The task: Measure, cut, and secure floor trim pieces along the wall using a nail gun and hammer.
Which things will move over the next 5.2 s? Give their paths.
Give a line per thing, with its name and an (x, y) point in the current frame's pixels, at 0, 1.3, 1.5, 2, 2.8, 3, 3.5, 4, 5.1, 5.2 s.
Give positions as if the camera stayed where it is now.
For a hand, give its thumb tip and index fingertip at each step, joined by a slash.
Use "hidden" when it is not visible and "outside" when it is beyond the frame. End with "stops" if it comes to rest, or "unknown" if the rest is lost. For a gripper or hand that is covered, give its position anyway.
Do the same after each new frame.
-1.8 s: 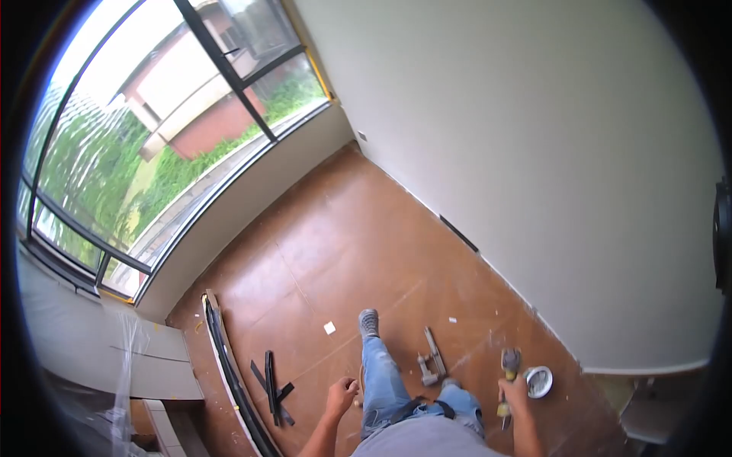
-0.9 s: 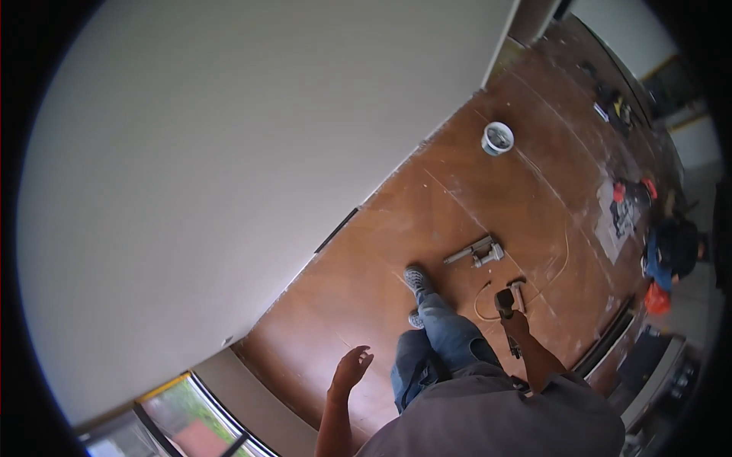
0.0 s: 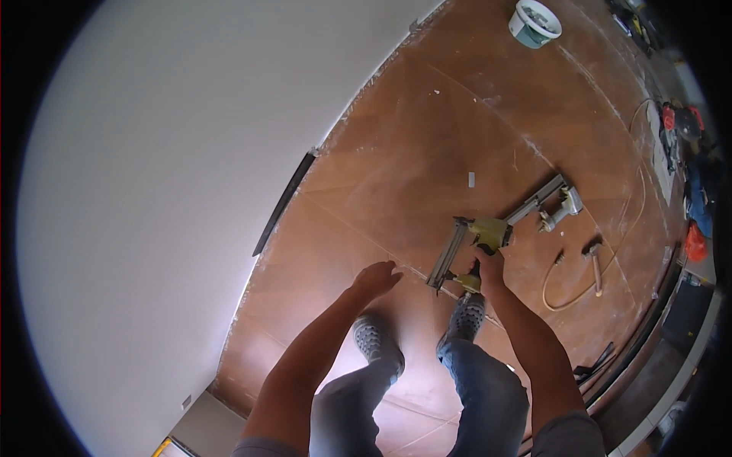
yellow nail gun: (470, 251) (430, 232) (428, 231) (427, 230) (403, 230) (394, 233) (392, 240) (388, 256) (474, 310) (467, 308)
tan air hose: (572, 299) (569, 300) (553, 307) (533, 342) (542, 316) (511, 297) (501, 294) (481, 309) hidden hidden
left hand: (401, 275)/(393, 267) (421, 256)/(409, 246) (438, 260)/(426, 248) (437, 255)/(425, 238) (415, 225)/(415, 226) (411, 229)/(411, 232) (418, 246)/(409, 238) (409, 268)/(399, 258) (264, 246)/(262, 250) (264, 247)/(262, 251)
right hand: (474, 247)/(477, 250) (550, 250)/(554, 245) (516, 279)/(522, 271) (524, 427)/(527, 426) (469, 290)/(475, 281) (438, 289)/(445, 279) (431, 285)/(433, 280) (402, 274)/(406, 252) (469, 312)/(473, 309) (464, 311)/(469, 308)

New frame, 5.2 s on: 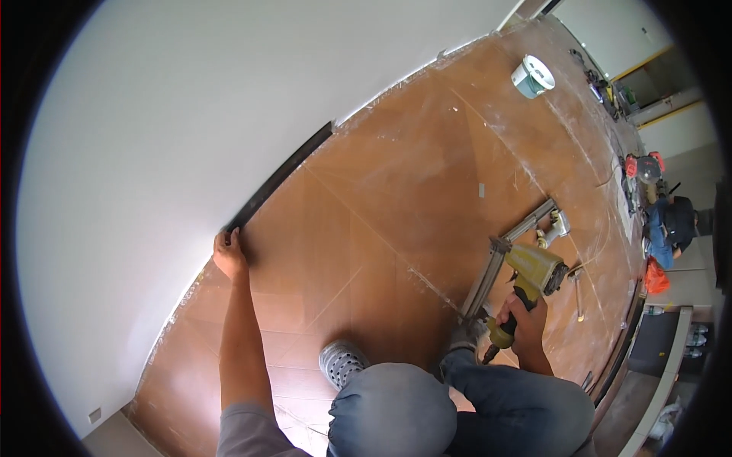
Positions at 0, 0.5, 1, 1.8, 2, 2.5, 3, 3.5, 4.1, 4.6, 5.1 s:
yellow nail gun: (515, 291) (465, 253) (411, 199) (350, 161) (349, 162) (348, 163) (347, 163) (347, 163) (356, 152) (358, 149) (347, 163)
black trim piece: (277, 177) (274, 180) (262, 215) stops
tan air hose: hidden (528, 263) (476, 303) (400, 275) (401, 277) (400, 276) (399, 273) (400, 273) (427, 267) (439, 247) (399, 256)
left hand: (235, 230)/(230, 235) (224, 238)/(223, 240) (210, 303)/(211, 306) (314, 192)/(322, 193) (313, 195)/(320, 192) (312, 196)/(318, 193) (310, 197)/(316, 194) (309, 197)/(317, 193) (340, 190)/(345, 191) (332, 172)/(336, 184) (324, 180)/(304, 177)
right hand: (512, 294)/(514, 293) (460, 256)/(463, 251) (415, 194)/(406, 193) (355, 154)/(345, 153) (354, 154)/(343, 154) (354, 155)/(342, 154) (354, 155)/(342, 154) (354, 156)/(343, 154) (360, 146)/(358, 149) (361, 142)/(362, 147) (349, 158)/(349, 162)

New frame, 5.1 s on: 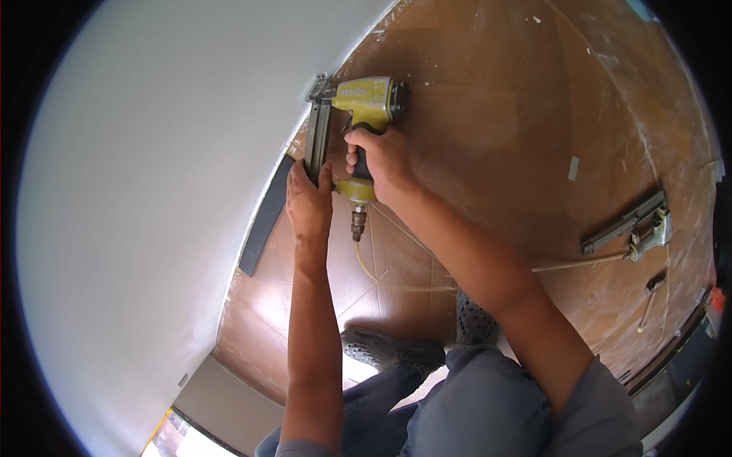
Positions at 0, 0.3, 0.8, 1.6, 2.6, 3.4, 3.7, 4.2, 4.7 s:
yellow nail gun: (353, 134) (346, 143) (346, 141) (372, 147) (353, 130) (356, 133) (371, 144) (408, 164) (406, 165)
tan air hose: (417, 289) (405, 287) (397, 283) (425, 294) hidden (408, 287) (415, 289) (428, 293) (427, 295)
left hand: (326, 164)/(302, 162) (313, 167)/(291, 160) (317, 165)/(294, 159) (353, 178)/(329, 179) (329, 160)/(302, 154) (330, 162)/(303, 155) (315, 154)/(304, 156) (319, 117)/(298, 97) (324, 123)/(298, 102)
right hand: (348, 136)/(352, 139) (343, 144)/(350, 147) (346, 143)/(339, 137) (376, 148)/(366, 141) unknown

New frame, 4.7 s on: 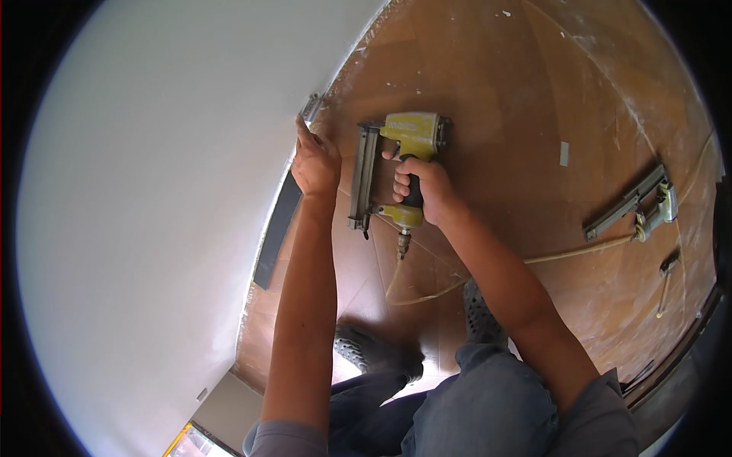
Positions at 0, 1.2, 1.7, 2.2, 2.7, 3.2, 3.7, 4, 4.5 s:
black trim piece: (276, 232) (280, 226) (296, 196) (299, 251) (295, 290) (375, 327) (511, 198) (537, 198) (537, 198)
tan air hose: (435, 296) (442, 292) (490, 291) stops
left hand: (323, 139)/(298, 121) (286, 207)/(277, 204) (291, 218)/(285, 202) (314, 241)/(309, 214) (307, 278)/(289, 241) (389, 330)/(380, 284) (539, 171)/(528, 122) (534, 143)/(519, 118) (537, 96)/(524, 68)
right hand: (401, 168)/(386, 158) (397, 177)/(401, 177) (513, 256)/(510, 252) (510, 387)/(496, 376) (503, 337)/(495, 332) (568, 219)/(571, 203) (581, 223)/(592, 209) (609, 191)/(610, 182) unknown

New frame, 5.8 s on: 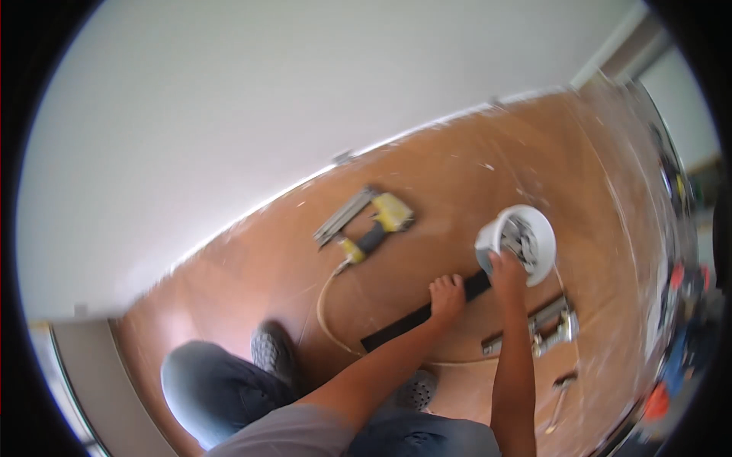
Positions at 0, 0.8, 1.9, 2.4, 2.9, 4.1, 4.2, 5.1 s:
black trim piece: (426, 312) (219, 337) (160, 333) (152, 345) (150, 349) (165, 347) (166, 348) (160, 313)
white and green bucket of clips: (517, 246) (439, 290) stops
silver metal trim clip: hidden hidden (163, 329) (152, 344) (149, 339) (150, 346) (153, 346) (179, 299)
left hand: (461, 301)/(454, 283) (263, 336)/(259, 315) (173, 333)/(181, 329) (162, 346)/(167, 341) (161, 353)/(162, 347) (172, 352)/(173, 348) (174, 353)/(174, 350) (175, 311)/(173, 302)
right hand: (494, 254)/(498, 263) (450, 293)/(442, 271) (178, 328)/(188, 314) (167, 340)/(170, 331) (166, 336)/(159, 328) (160, 349)/(158, 338) (162, 349)/(163, 340) (186, 299)/(188, 293)

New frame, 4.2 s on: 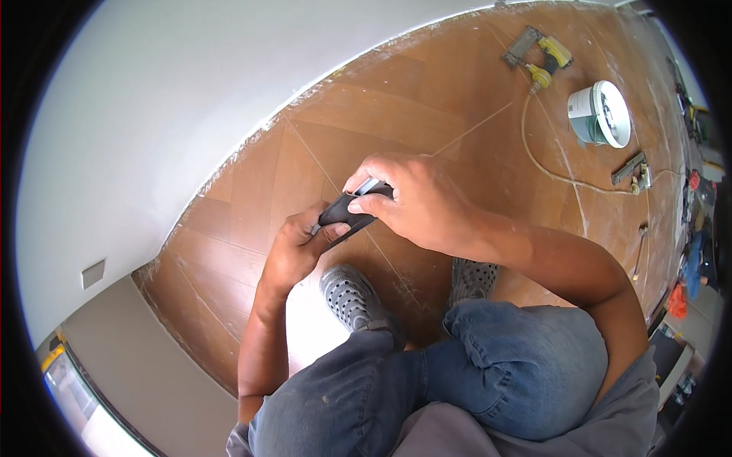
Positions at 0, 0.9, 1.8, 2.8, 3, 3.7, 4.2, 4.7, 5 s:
yellow nail gun: (538, 56) (538, 56) (538, 56) (538, 56) (537, 64) (451, 107) (355, 132) (333, 125) (333, 125)
black trim piece: (337, 216) (280, 177) (251, 138) (249, 143) (247, 143) (247, 137) stops
tan air hose: (556, 177) (556, 177) (556, 177) (556, 177) (538, 178) (591, 186) (511, 178) (499, 160) (499, 160)
silver metal trim clip: (371, 187) (347, 122) (310, 87) stops
left hand: (345, 226)/(339, 223) (302, 169)/(295, 156) (259, 128)/(269, 135) (242, 138)/(255, 141) (242, 137)/(256, 140) (248, 128)/(261, 134) (248, 126)/(262, 132) stops
right hand: (359, 206)/(355, 186) (339, 132)/(339, 124) (310, 96)/(317, 83) (515, 58)/(524, 53) (542, 75)/(551, 77) (452, 122)/(452, 117) (341, 164)/(345, 125) (318, 156)/(324, 115) (322, 152)/(324, 116)

